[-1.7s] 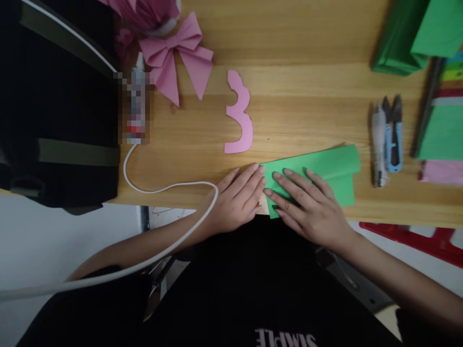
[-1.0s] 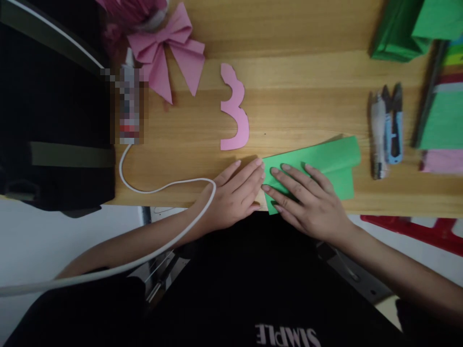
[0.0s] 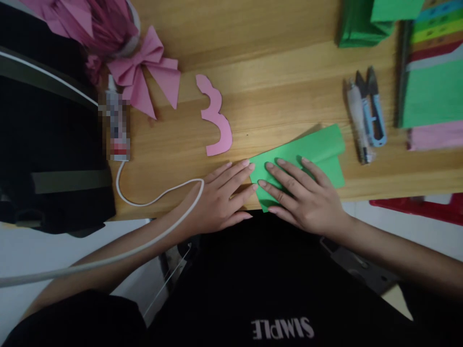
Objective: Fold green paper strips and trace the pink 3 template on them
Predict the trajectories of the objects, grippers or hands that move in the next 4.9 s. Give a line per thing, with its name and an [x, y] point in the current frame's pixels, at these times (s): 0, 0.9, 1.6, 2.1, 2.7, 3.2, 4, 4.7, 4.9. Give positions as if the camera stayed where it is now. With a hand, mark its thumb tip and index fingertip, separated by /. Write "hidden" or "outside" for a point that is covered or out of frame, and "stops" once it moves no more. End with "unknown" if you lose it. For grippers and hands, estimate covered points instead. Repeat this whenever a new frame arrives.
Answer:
green paper sheet: [298, 166] [294, 172] [305, 179] [301, 174] [295, 168] [301, 156] [293, 154] [290, 164] [279, 173]
left hand: [251, 215]/[255, 187] [249, 210]/[254, 188] [225, 199]/[234, 191] [274, 249]/[263, 167] [277, 163]/[273, 149] [299, 207]/[292, 201] [272, 210]/[288, 185] [253, 216]/[260, 183] [253, 214]/[260, 182]
right hand: [266, 207]/[260, 181] [309, 185]/[345, 147] [260, 226]/[267, 177] unknown

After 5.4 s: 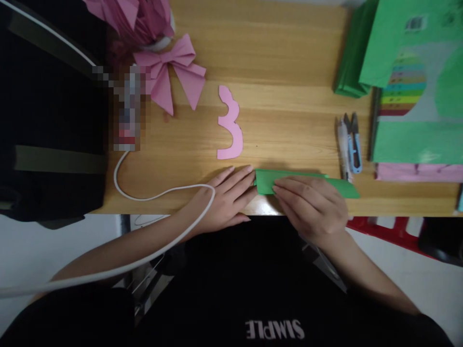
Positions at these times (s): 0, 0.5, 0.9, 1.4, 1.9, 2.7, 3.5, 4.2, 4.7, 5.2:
right hand: [280, 195]/[267, 194] [278, 188]/[269, 187] [272, 195]/[268, 191] [271, 198]/[266, 193] [274, 198]/[267, 191] [275, 199]/[268, 193] [265, 195]/[260, 178] [265, 194]/[260, 182] stops

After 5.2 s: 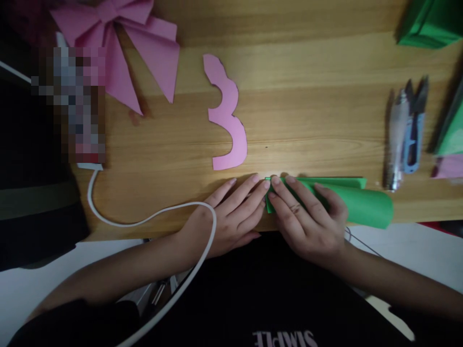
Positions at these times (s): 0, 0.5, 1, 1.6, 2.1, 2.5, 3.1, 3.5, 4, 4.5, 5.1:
green paper sheet: [329, 197] [333, 198] [329, 201] [327, 201] [326, 199] [321, 193] [319, 193] [318, 191] [313, 193] stops
left hand: [260, 230]/[264, 198] [261, 229]/[263, 197] [260, 232]/[265, 191] [249, 232]/[264, 199] [249, 237]/[260, 206] [255, 238]/[258, 209] [255, 238]/[257, 210] [251, 236]/[256, 210] [251, 234]/[257, 210] [253, 234]/[257, 210] [250, 232]/[256, 209]
right hand: [279, 211]/[269, 195] [280, 214]/[272, 201] [276, 209]/[277, 192] [278, 209]/[274, 193] [280, 211]/[268, 194] [277, 217]/[277, 194] [287, 218]/[289, 194] [291, 218]/[297, 195] [302, 215]/[308, 192] [313, 225]/[312, 192] [309, 221]/[332, 186]

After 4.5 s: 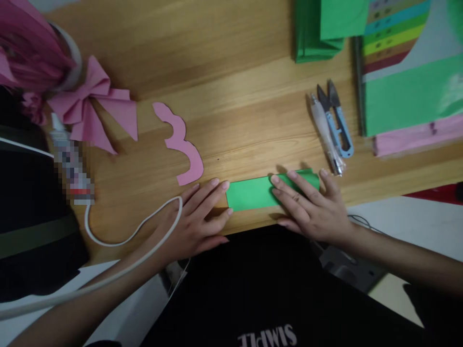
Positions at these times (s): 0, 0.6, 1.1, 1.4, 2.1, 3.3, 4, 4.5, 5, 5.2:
green paper sheet: [272, 191] [271, 191] [274, 189] [270, 191] [270, 190] [271, 191] [268, 192] [271, 192] [265, 225] [291, 214]
left hand: [229, 237]/[228, 214] [227, 236]/[228, 214] [228, 236]/[227, 214] [227, 236]/[229, 213] [227, 236]/[228, 213] [230, 241]/[229, 211] [228, 237]/[229, 211] [233, 235]/[228, 210] [204, 212]/[197, 194] [186, 192]/[183, 180]
right hand: [276, 219]/[271, 189] [273, 217]/[278, 181] [245, 235]/[232, 211] [262, 225]/[262, 189] [285, 219]/[304, 169] [230, 253]/[223, 202] [263, 229]/[276, 187] [281, 223]/[315, 179] [282, 222]/[272, 223] [311, 227]/[301, 220]

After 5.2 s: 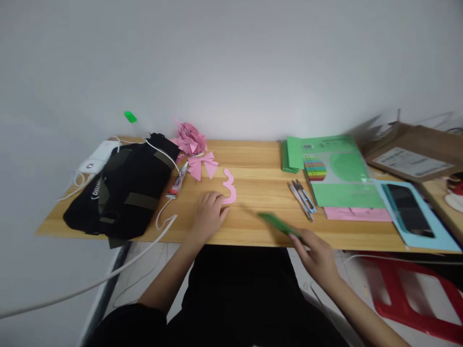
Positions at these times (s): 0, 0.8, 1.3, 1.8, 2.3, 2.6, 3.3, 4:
green paper sheet: [279, 226] [263, 197] [255, 187] [266, 194] [261, 204] [256, 206] [259, 214] [256, 210]
pink 3-shaped template: [229, 185] [228, 178] [232, 179] [232, 179] [232, 179] [232, 179] [228, 182] [253, 197]
left hand: [225, 206]/[225, 200] [235, 190]/[237, 188] [260, 191]/[260, 187] [260, 192]/[262, 185] [249, 205]/[249, 189] [248, 211]/[248, 201] [257, 225]/[256, 210] [256, 223]/[252, 206]
right hand: [289, 233]/[285, 230] [268, 193]/[259, 193] [261, 195]/[260, 187] [264, 197]/[263, 200] [262, 199]/[260, 200] [261, 206]/[264, 200] [229, 187]/[234, 188] [256, 197]/[263, 205]

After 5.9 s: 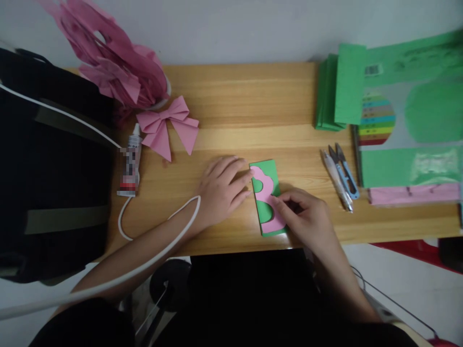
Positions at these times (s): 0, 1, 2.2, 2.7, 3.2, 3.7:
left hand: [249, 190]/[252, 175] [256, 193]/[253, 175] [243, 185]/[250, 170] [256, 199]/[260, 182] [255, 224]/[266, 191] [258, 229]/[264, 186]
right hand: [271, 199]/[273, 207] [268, 201]/[276, 206] [264, 223]/[260, 199] [264, 224]/[260, 199] [270, 218]/[263, 196] [276, 207]/[264, 202]

